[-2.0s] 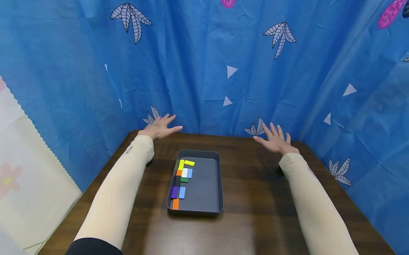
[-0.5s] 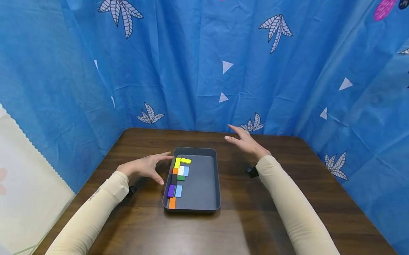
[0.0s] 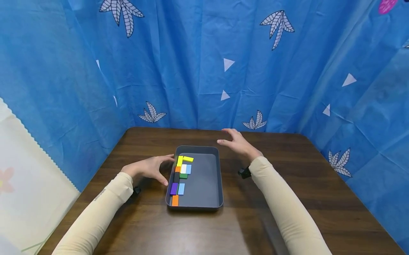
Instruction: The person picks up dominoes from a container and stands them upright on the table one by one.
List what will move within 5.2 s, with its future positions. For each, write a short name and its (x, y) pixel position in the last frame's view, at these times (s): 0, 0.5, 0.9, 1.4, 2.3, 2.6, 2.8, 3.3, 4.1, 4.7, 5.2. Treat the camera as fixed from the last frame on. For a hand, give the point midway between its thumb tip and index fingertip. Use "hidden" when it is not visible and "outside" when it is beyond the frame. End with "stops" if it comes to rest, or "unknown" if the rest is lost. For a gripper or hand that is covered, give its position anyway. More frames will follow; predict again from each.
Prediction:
yellow domino: (189, 159) (189, 159) (189, 159) (189, 159) (189, 160) (189, 160) (189, 161) (190, 161) (190, 153) (197, 147) (215, 142)
right hand: (220, 135) (208, 144) (200, 149) (193, 151) (191, 161) (191, 163) (192, 163) (192, 164) (194, 154) (199, 144) (216, 137)

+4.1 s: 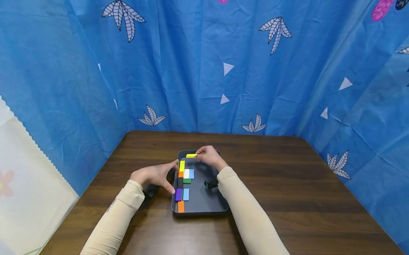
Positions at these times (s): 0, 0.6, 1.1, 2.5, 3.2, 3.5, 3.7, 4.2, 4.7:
yellow domino: (191, 156) (198, 149) (216, 144) (234, 158) (235, 162) stops
right hand: (195, 157) (200, 147) (217, 139) (235, 156) (235, 160) (236, 160) (238, 157) (228, 147) (200, 155)

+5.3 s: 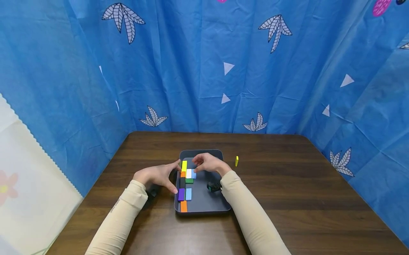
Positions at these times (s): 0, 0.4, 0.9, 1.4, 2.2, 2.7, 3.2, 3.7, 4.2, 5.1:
light blue domino: (194, 174) (194, 174) (194, 173) (194, 174) (195, 175) (195, 171) (197, 163) (210, 157) (224, 156) (237, 167)
right hand: (192, 168) (192, 172) (192, 175) (193, 176) (191, 174) (193, 171) (195, 164) (207, 159) (222, 155) (236, 167)

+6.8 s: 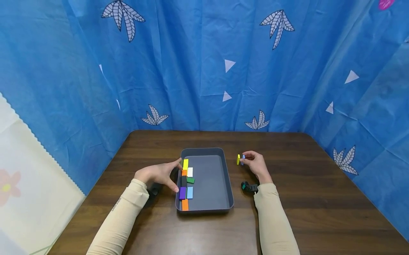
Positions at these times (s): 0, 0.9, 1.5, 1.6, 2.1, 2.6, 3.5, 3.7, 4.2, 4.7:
right hand: (242, 158) (242, 148) (204, 148) (200, 151) (188, 163) (188, 170) (188, 174) (188, 173) (189, 171) (191, 169)

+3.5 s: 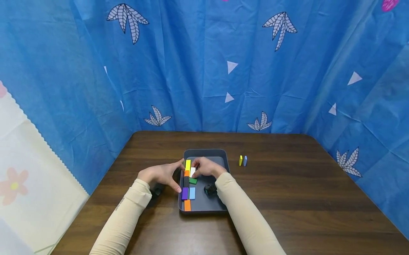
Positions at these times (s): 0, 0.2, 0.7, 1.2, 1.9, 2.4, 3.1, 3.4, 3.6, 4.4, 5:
white domino: (192, 171) (193, 171) (194, 170) (195, 167) (196, 156) (206, 152) (234, 147) (242, 146) (249, 146) (252, 154) (251, 158)
right hand: (190, 174) (191, 174) (192, 172) (194, 169) (192, 158) (205, 152) (231, 145) (240, 145) (248, 145) (253, 153) (251, 157)

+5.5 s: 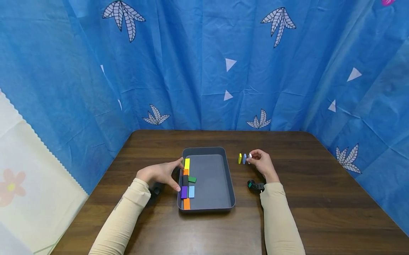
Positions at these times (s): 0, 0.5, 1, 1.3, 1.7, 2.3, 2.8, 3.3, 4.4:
right hand: (249, 158) (249, 159) (251, 158) (250, 150) (239, 143) (195, 167) (192, 178) (192, 183) (195, 180)

